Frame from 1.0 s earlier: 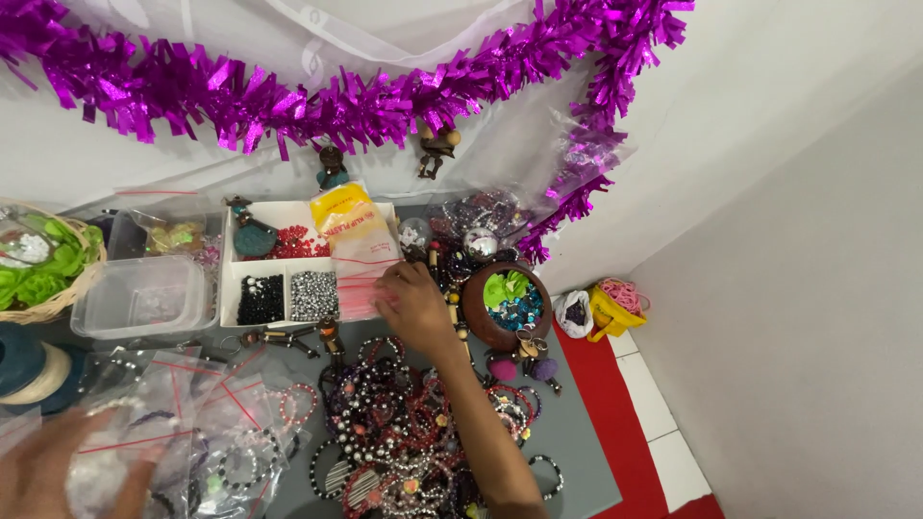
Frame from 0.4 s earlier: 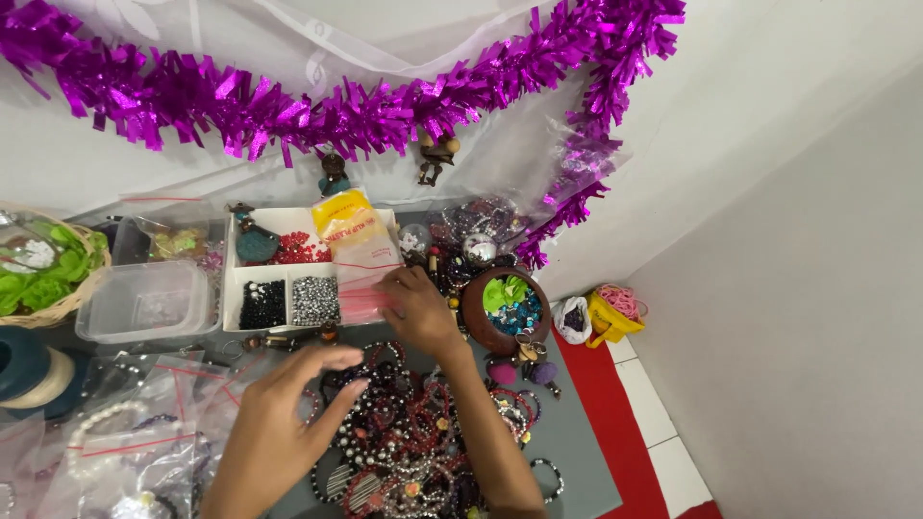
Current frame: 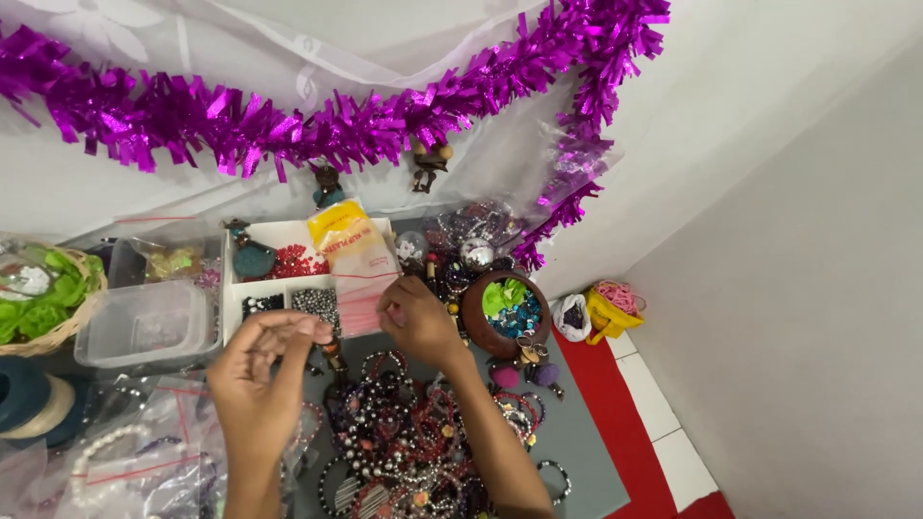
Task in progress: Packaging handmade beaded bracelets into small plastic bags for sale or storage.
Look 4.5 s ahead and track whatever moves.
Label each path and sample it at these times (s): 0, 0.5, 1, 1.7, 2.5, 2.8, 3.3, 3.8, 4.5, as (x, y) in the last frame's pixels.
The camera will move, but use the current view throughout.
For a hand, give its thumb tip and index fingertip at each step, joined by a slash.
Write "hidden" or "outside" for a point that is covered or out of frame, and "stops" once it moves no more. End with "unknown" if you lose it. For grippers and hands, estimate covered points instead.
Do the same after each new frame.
small clear zip bag with red seal: hidden (368, 306) (368, 314) (384, 323) (360, 315) (355, 317) (362, 321) (344, 331) (306, 336)
left hand: (310, 333)/(314, 322) (313, 342)/(314, 328) (361, 365)/(350, 343) (372, 370)/(376, 356) (343, 358)/(340, 371) (355, 360)/(355, 366) (321, 354)/(302, 306) (366, 373)/(290, 278) (338, 354)/(317, 308)
right hand: (384, 315)/(385, 315) (397, 314)/(391, 312) (401, 333)/(393, 325) (372, 371)/(379, 362) (398, 320)/(399, 321) (381, 331)/(362, 321) (390, 352)/(386, 310) (379, 330)/(382, 319) (415, 409)/(402, 377)

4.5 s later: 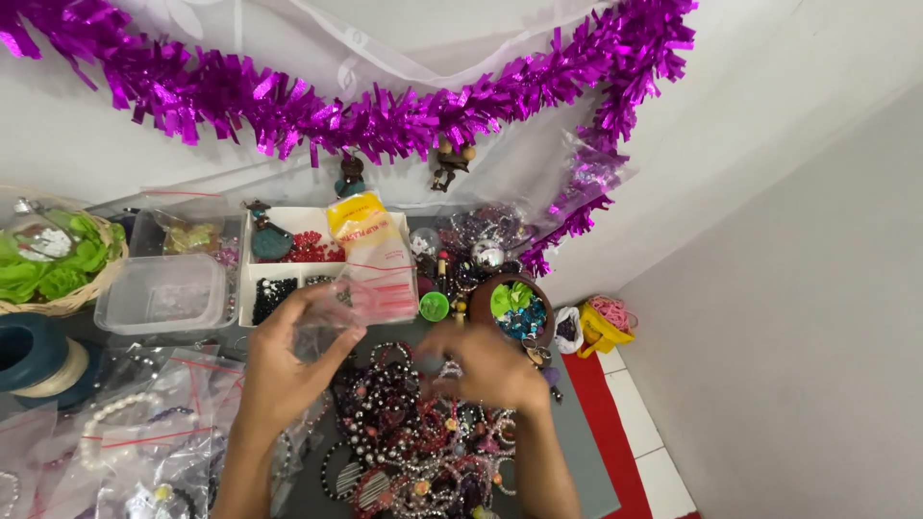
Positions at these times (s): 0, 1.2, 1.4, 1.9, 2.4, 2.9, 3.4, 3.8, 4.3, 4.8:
small clear zip bag with red seal: (332, 314) (330, 314) (327, 313) (324, 315) (332, 315) (351, 322) (353, 328) (372, 331) (369, 327) (383, 302)
silver and white beaded bracelet: hidden (426, 352) (426, 352) (426, 352) (424, 352) (418, 330) (413, 315) (387, 321) (360, 340) (371, 323)
left hand: (360, 335)/(344, 288) (359, 333)/(345, 295) (354, 332)/(341, 295) (349, 333)/(336, 296) (358, 336)/(341, 289) (378, 355)/(348, 292) (381, 361)/(354, 297) (395, 364)/(371, 300) (400, 351)/(368, 293) (354, 328)/(345, 310)
right hand: (427, 395)/(416, 364) (445, 516)/(413, 469) outside/(410, 484) (435, 449)/(420, 436) (431, 371)/(432, 364) (436, 315)/(429, 301) (446, 290)/(433, 283) (415, 300)/(403, 280) (386, 332)/(385, 321) (435, 297)/(442, 292)

